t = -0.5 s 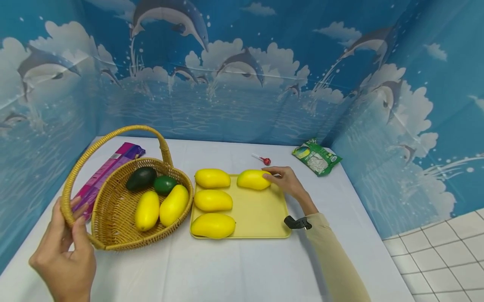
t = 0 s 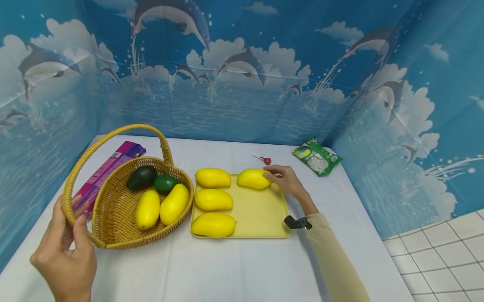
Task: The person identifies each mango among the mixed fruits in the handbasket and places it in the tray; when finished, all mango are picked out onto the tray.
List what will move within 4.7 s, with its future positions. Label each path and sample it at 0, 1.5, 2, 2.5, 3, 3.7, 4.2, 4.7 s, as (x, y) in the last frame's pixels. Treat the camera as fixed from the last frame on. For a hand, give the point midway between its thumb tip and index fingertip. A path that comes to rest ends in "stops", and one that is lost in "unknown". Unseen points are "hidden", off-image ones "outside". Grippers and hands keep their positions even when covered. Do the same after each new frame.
yellow mango: (147, 210) (147, 210) (119, 207) (121, 207) (121, 216) (123, 216) (133, 202) (163, 200)
yellow mango with greenish tip: (175, 204) (157, 204) (163, 204) stops
right hand: (272, 172) (159, 202) (130, 191) (130, 193) (132, 201) (132, 203) (149, 189) (184, 188)

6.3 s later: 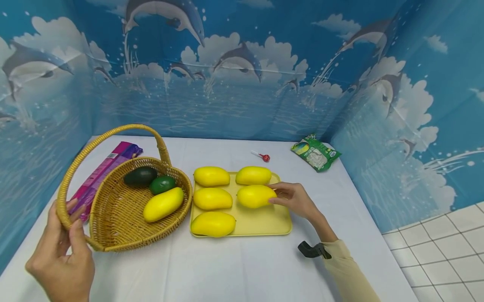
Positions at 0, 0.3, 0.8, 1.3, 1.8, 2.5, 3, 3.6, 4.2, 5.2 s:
yellow mango with greenish tip: (163, 205) (163, 205) (163, 205) (163, 205) (163, 205) (163, 205) (162, 206) (148, 213) (148, 215) (144, 204)
right hand: (276, 195) (277, 195) (277, 196) (277, 196) (277, 196) (252, 165) (176, 194) (146, 197) (144, 209) (140, 197)

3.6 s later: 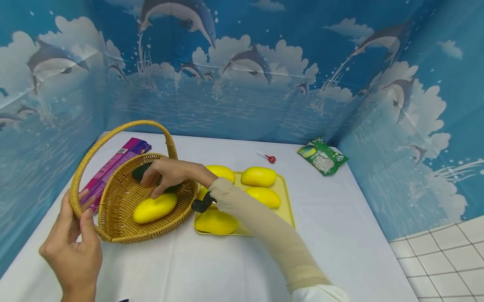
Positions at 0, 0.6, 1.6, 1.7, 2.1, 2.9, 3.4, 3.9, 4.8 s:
yellow mango with greenish tip: (155, 208) (155, 210) (152, 199) (154, 197) (169, 196) (230, 210) (254, 216) (266, 221) (263, 221)
right hand: (154, 193) (152, 205) (149, 192) (152, 190) (167, 184) (240, 199) (267, 207) (280, 214) (279, 216)

